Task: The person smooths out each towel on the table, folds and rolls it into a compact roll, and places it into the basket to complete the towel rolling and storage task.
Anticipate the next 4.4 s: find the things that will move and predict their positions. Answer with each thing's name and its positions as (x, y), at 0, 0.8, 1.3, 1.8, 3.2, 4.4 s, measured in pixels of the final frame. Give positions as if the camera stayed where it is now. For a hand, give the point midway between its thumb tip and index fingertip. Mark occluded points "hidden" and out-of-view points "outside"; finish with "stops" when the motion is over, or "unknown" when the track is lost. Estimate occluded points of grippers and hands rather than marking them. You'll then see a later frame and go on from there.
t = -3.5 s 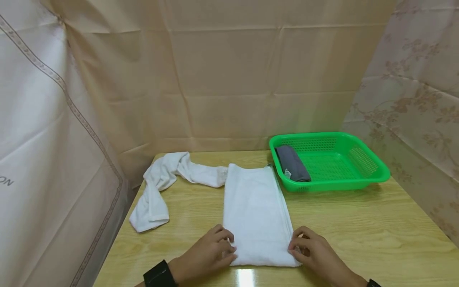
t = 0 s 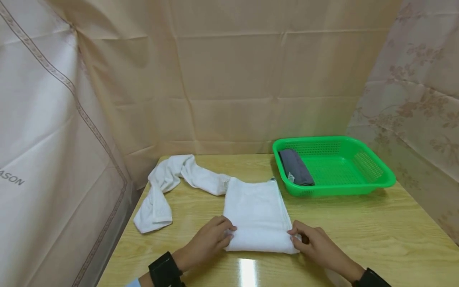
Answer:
right hand: (290, 238) (289, 244) (289, 239) (286, 246) (289, 239) (286, 227)

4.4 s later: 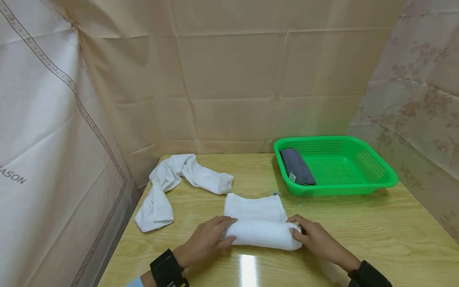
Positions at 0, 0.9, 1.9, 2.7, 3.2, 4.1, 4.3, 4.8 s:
right hand: (287, 227) (287, 236) (287, 234) (287, 232) (287, 232) (291, 242) (290, 239) (289, 236)

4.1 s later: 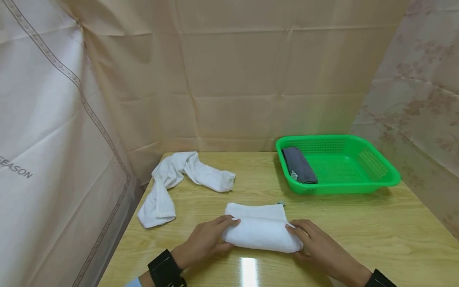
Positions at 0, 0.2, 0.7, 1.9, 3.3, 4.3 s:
white towel: (261, 231) (261, 231) (263, 233) (261, 233) (260, 227) (260, 216)
left hand: (237, 234) (238, 232) (238, 231) (234, 235) (252, 223) (250, 218)
right hand: (292, 240) (291, 237) (290, 234) (288, 237) (269, 227) (269, 221)

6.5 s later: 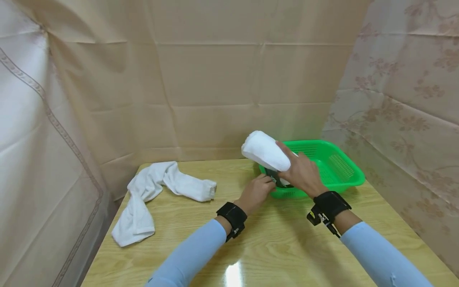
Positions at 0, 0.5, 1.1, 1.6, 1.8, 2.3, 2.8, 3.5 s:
white towel: (267, 152) (272, 148) (282, 145) (286, 146) (288, 146) (289, 149) (293, 150) (296, 149)
right hand: (280, 158) (285, 154) (295, 151) (298, 151) (299, 152) (301, 154) (303, 155) (305, 154)

